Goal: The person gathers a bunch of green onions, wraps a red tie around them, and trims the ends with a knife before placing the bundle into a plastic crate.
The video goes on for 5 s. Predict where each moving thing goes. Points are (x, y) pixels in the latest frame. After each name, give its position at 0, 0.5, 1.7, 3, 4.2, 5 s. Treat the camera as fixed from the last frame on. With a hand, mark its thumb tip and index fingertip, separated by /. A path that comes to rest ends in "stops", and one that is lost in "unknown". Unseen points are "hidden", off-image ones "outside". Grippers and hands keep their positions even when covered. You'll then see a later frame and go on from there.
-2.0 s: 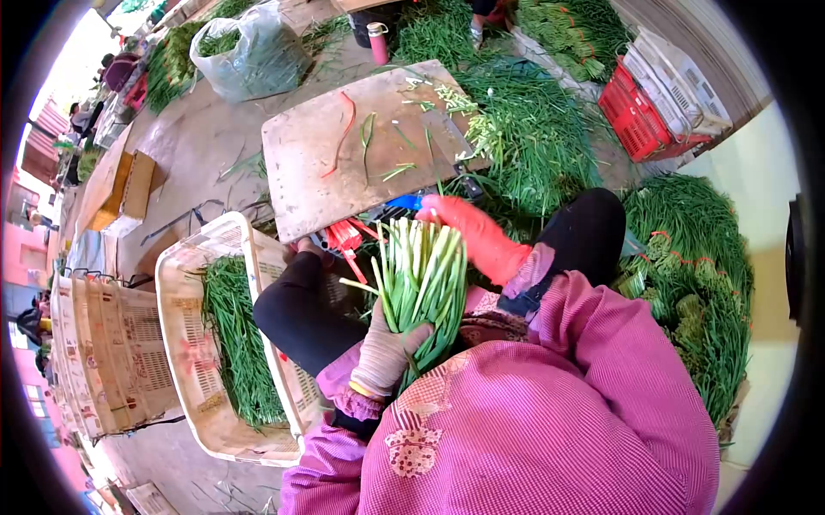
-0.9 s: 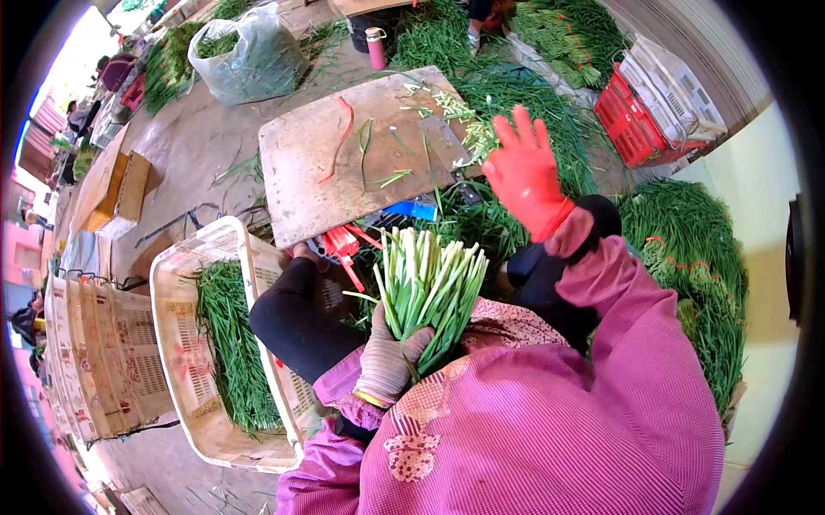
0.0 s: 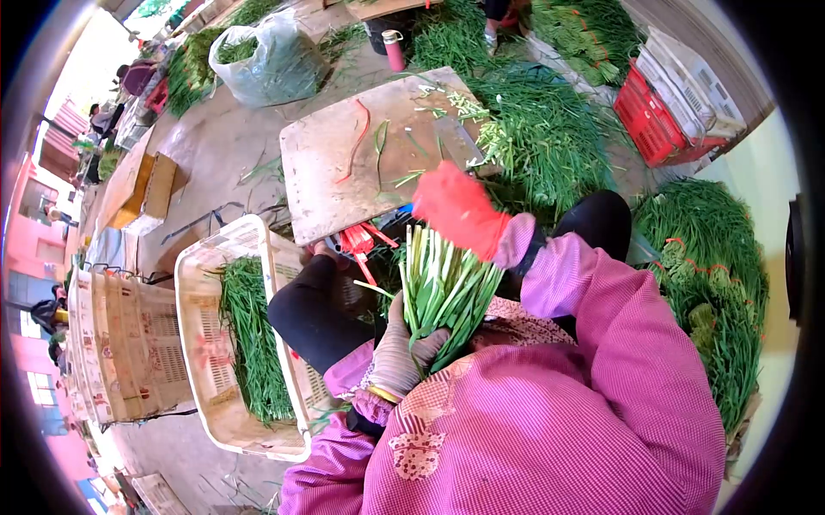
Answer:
bunch of green onions: (441, 296) (455, 303) (443, 325) (444, 298) (438, 305) (426, 316)
left hand: (442, 330)/(407, 292) (452, 336)/(420, 291) (416, 316)/(406, 292) (442, 331)/(405, 291) (416, 313)/(420, 294) (402, 310)/(418, 300)
right hand: (426, 201)/(427, 194) (392, 213)/(398, 209) (404, 285)/(420, 272) (435, 197)/(420, 196) (556, 7)/(547, 14) (441, 295)/(455, 285)

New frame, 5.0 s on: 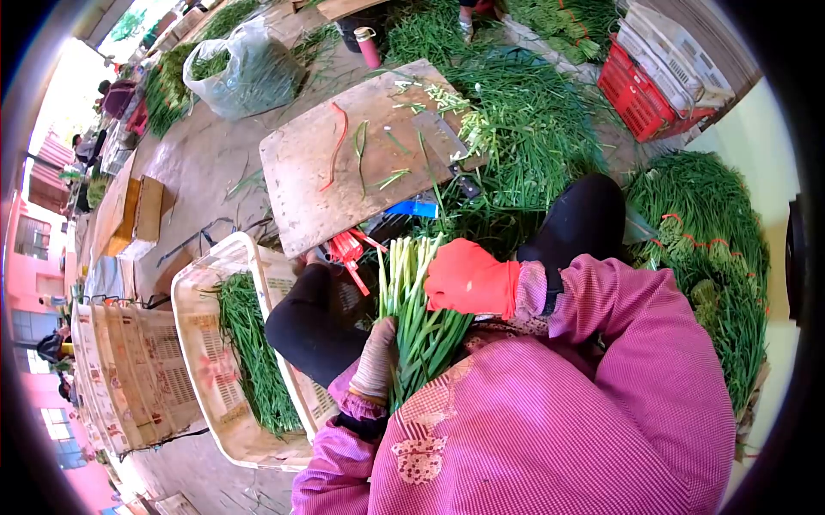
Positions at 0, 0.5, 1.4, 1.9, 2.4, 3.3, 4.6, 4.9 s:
bunch of green onions: (420, 322) (432, 311) (405, 311) (409, 318) (412, 323) (407, 282) (393, 271) (400, 279)
left hand: (395, 320)/(411, 306) (430, 334)/(396, 292) (416, 343)/(382, 297) (380, 303)/(383, 283) (375, 293)/(379, 286) (297, 245)/(296, 218) (359, 243)/(344, 218) (357, 258)/(373, 238)
right hand: (433, 301)/(446, 289) (518, 107)/(534, 102) (407, 259)/(379, 254) (393, 265)/(375, 263) (375, 273)/(361, 262) (356, 125)/(330, 111) (275, 216)/(240, 195) (313, 214)/(283, 185)

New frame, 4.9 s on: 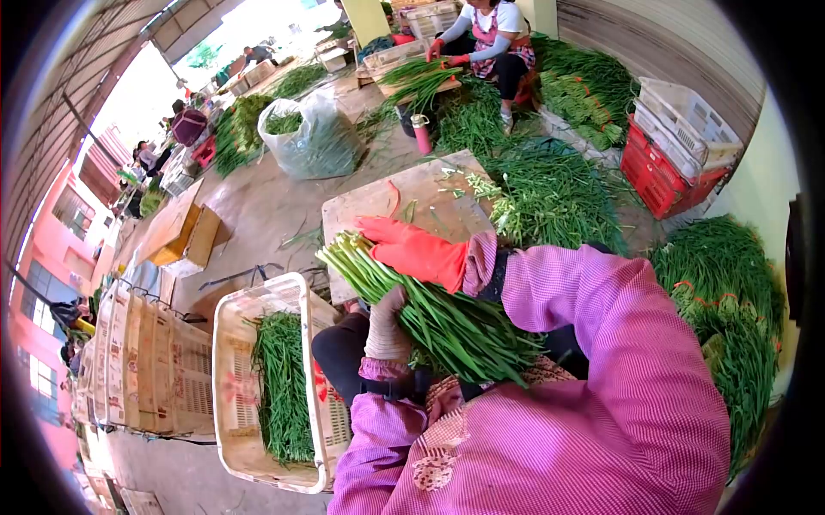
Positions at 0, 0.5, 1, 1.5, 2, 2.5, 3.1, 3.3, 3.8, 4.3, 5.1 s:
bunch of green onions: (428, 309) (424, 314) (408, 301) (343, 304) (338, 323) (345, 322) (369, 311) (360, 322) (371, 319) (369, 307) (308, 278)
left hand: (399, 288)/(412, 279) (389, 279)/(410, 265) (334, 253)/(357, 238) (237, 303)/(248, 285) (242, 313)/(253, 292) (259, 316)/(267, 286) (261, 309)/(273, 288) (259, 314)/(267, 292) (267, 301)/(281, 283) (266, 290)/(279, 276) (220, 306)/(230, 290)
right hand: (374, 251)/(354, 228) (379, 257)/(362, 235) (343, 244)/(329, 218) (466, 204)/(439, 234) (479, 218)/(472, 231) (490, 173)/(474, 183) (501, 239)/(491, 251) (479, 272)/(474, 284) (450, 275)/(451, 287) (500, 262)/(495, 274) (508, 155)/(503, 151)

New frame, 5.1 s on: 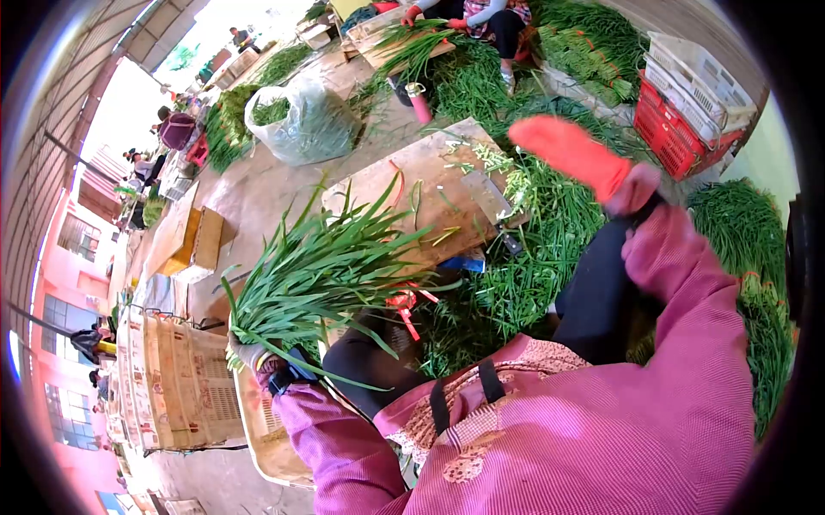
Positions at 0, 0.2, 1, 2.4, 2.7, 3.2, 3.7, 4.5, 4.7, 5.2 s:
bunch of green onions: (316, 281) (323, 276) (227, 350) (337, 170) (378, 222) stops
red tie strip: (401, 187) (401, 187) (401, 187) (411, 198) (426, 186) (426, 187) (413, 198) (417, 210) stops
left hand: (230, 325)/(237, 307) (234, 313)/(241, 298) (136, 350)/(140, 334) (356, 168)/(352, 153) (430, 214)/(414, 188) (427, 238)/(404, 195) (419, 232)/(409, 198) (422, 231)/(403, 191) stops
right hand: (524, 137)/(516, 129) (435, 271)/(436, 270) (421, 220)/(424, 216) (413, 214)/(419, 226) (430, 222)/(434, 239) (452, 161)/(458, 167) (407, 183)/(411, 189) (439, 211)/(445, 205) (440, 219)/(447, 215) (526, 115)/(526, 103)

